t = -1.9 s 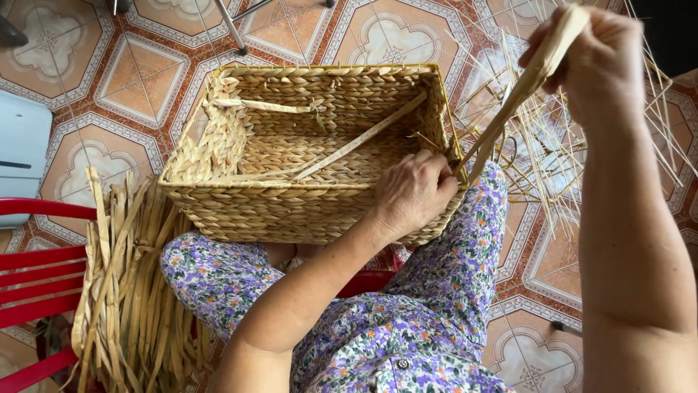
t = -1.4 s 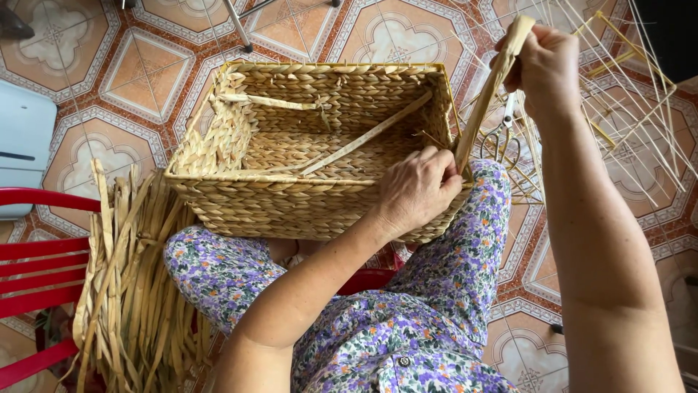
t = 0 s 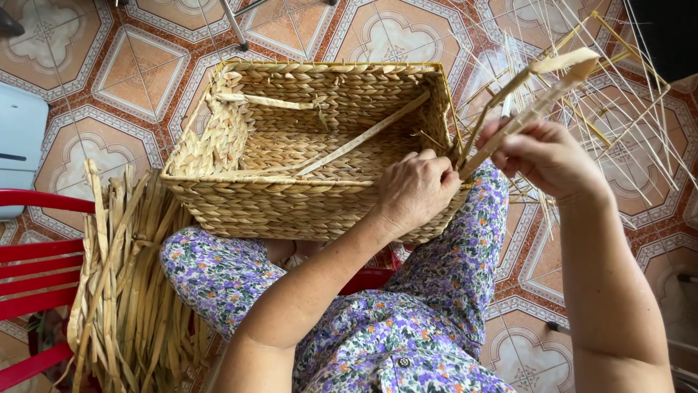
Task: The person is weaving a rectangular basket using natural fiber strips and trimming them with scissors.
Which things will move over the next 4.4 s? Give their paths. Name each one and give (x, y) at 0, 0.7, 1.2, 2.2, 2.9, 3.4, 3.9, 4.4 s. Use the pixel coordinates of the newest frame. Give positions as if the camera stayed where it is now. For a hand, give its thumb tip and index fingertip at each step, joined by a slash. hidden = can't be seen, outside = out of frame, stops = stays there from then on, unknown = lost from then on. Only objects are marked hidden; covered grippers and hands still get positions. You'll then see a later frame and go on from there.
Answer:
flat dried fiber strip: (545, 93) (496, 69) (481, 71) (434, 131) (449, 149) (568, 283) (569, 169) (571, 85)
left hand: (453, 173)/(443, 177) (457, 186)/(443, 181) (451, 198)/(442, 179) (454, 176)/(446, 181) (453, 181)/(438, 189) (451, 179)/(443, 176) (451, 196)/(446, 188) (452, 198)/(446, 188)
right hand: (509, 130)/(492, 129) (472, 133)/(467, 136) (464, 131)/(456, 129) (480, 187)/(481, 172) (471, 270)/(468, 267) (591, 276)/(582, 255) unknown

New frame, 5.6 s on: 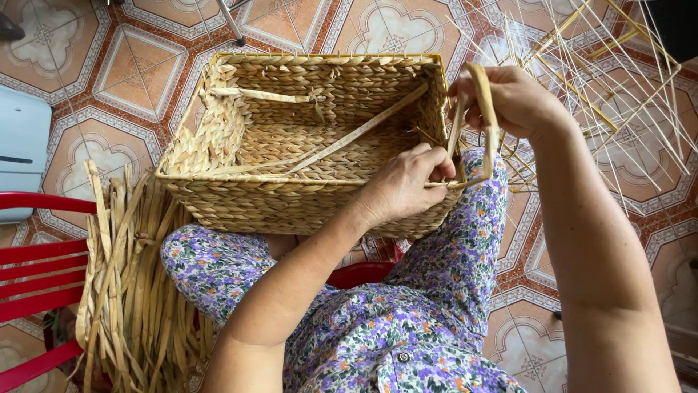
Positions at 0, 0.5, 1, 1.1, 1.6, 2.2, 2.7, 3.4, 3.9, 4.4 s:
flat dried fiber strip: (484, 104) (456, 108) (435, 123) (435, 122) (590, 239) (585, 199) (520, 80) (506, 92) (474, 114) (427, 116)
left hand: (445, 191)/(443, 177) (446, 193)/(446, 171) (454, 178)/(439, 178) (452, 178)/(435, 183) (452, 178)/(435, 185) (452, 196)/(446, 186) (446, 192)/(438, 185) (442, 192)/(438, 174) (451, 202)/(447, 174) (453, 181)/(436, 185)
right hand: (469, 80)/(456, 95) (464, 87)/(455, 101) (488, 136)/(485, 131) (465, 189)/(461, 177) (564, 251)/(568, 225) (687, 210)/(665, 207) (587, 13)/outside (502, 51)/(487, 72) (464, 86)/(456, 105) (455, 217)/(452, 206)

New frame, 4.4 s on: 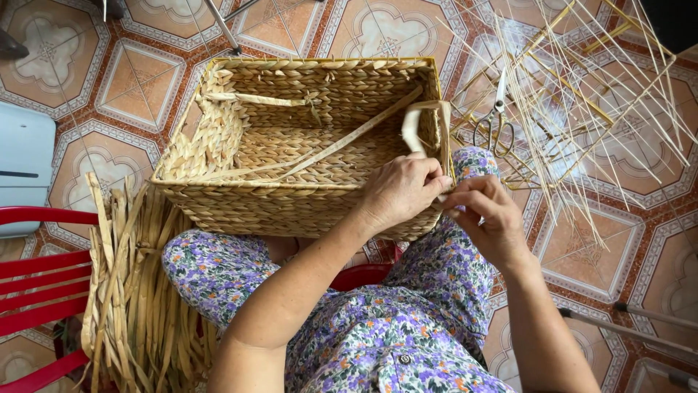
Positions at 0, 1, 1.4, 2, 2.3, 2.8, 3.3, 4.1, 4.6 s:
rectangular woven basket: (310, 147) (312, 143) (294, 157) (278, 197) (279, 216) (277, 219) (275, 213) (290, 203) (282, 204)
flat dried fiber strip: (420, 118) (583, 186) (435, 81) (422, 102) (422, 138) (325, 115) (306, 161) (277, 175) (289, 214)
left hand: (447, 181)/(431, 185) (445, 203)/(438, 196) (419, 225)/(413, 210) (338, 292)/(330, 278) (308, 296)/(297, 285) (291, 286)/(291, 279) (310, 290)/(294, 281) (311, 294)/(288, 282) (296, 300)/(296, 286)
right hand: (450, 218)/(447, 207) (616, 175)/(584, 179) (434, 73)/(422, 76) (416, 100)/(410, 109) (445, 107)/(436, 119) outside/(330, 16) (275, 106)/(288, 124) (265, 158)/(276, 177) (333, 299)/(310, 291)

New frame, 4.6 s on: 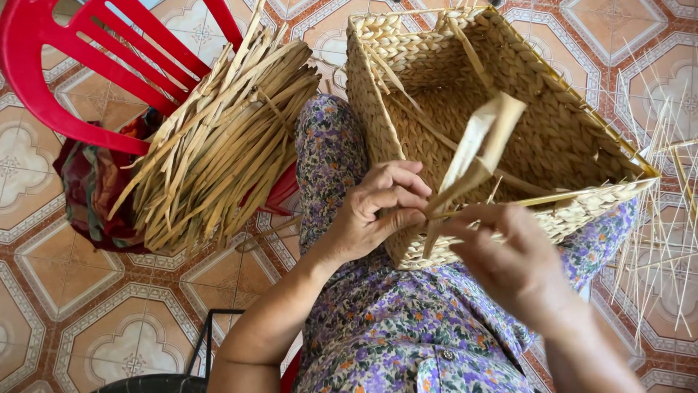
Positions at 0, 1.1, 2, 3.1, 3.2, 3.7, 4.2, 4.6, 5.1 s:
flat dried fiber strip: (480, 147) (441, 304) (461, 78) (441, 130) (435, 132) (434, 135) (482, 307) (501, 294) (472, 94)
left hand: (423, 223)/(428, 213) (421, 223)/(425, 211) (425, 201)/(416, 207) (421, 221)/(406, 202) (422, 222)/(407, 202) (422, 213)/(411, 214) (421, 207)/(406, 206) (419, 205)/(404, 196) (422, 224)/(414, 218)
right hand: (455, 243)/(451, 221) outside/(457, 378) outside (449, 87)/(432, 110) (443, 92)/(427, 117) (460, 164)/(470, 145) (461, 288)/(455, 271) (506, 301)/(493, 290) (511, 37)/(523, 10)

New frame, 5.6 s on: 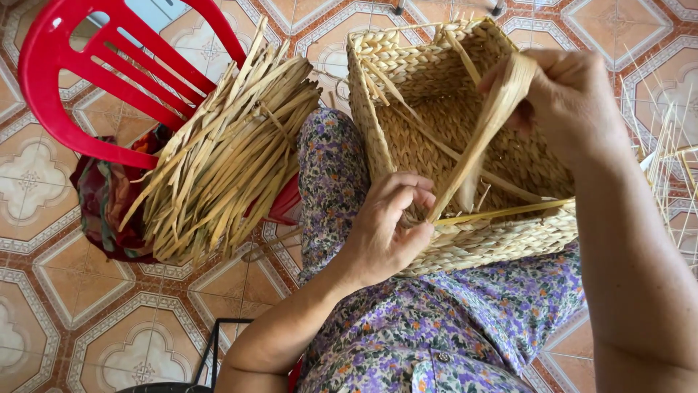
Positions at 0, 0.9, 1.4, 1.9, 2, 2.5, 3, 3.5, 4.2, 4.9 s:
flat dried fiber strip: (496, 115) (437, 151) (424, 166) (466, 306) (456, 308) (469, 308) (435, 195) (449, 113) (432, 156) (416, 180)
left hand: (430, 226)/(426, 211) (429, 234)/(412, 210) (417, 228)/(413, 222) (417, 215)/(405, 217) (418, 215)/(406, 217) (417, 243)/(414, 229) (425, 236)/(425, 229) (429, 229)/(414, 217) (424, 234)/(410, 209) (424, 236)/(408, 226)
right hand: (501, 63)/(485, 79) (440, 115)/(429, 136) (451, 237)/(448, 222) (493, 324)/(475, 310) (473, 291)/(443, 276) (475, 338)/(469, 317) (447, 179)/(435, 174) (451, 77)/(442, 66) (430, 123)/(419, 138) (425, 165)/(425, 169)

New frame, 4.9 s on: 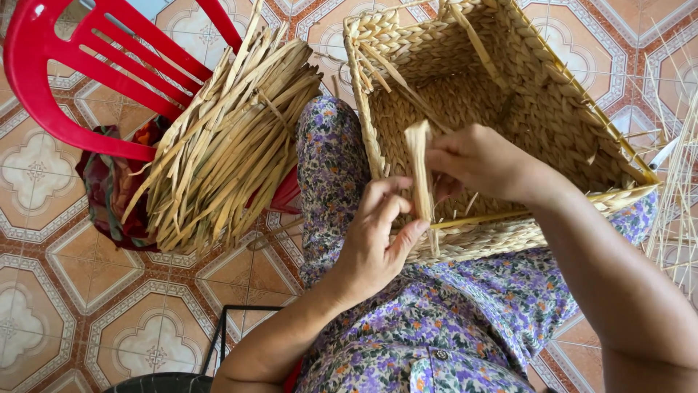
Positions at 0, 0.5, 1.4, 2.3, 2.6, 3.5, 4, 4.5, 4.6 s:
rectangular woven basket: (480, 129) (482, 130) (486, 124) (494, 143) (504, 138) (493, 129) (498, 127) stops
flat dried fiber strip: (420, 169) (430, 245) (538, 286) (433, 162) (445, 163) (487, 106) (466, 130) (460, 131) (453, 140)
left hand: (427, 228)/(411, 218) (424, 224)/(406, 220) (427, 236)/(430, 223) (418, 209)/(417, 208) (415, 199)/(414, 191) (424, 211)/(417, 189) (421, 202)/(413, 195) (429, 211)/(417, 173) (427, 209)/(415, 178)
right hand: (429, 153)/(429, 157) (466, 310)/(487, 303) (610, 323)/(573, 308) (589, 168)/(588, 138) (592, 177)/(597, 146) (467, 80)/(475, 68) (481, 91)/(465, 107) (470, 95)/(454, 113) (465, 101)/(449, 120)

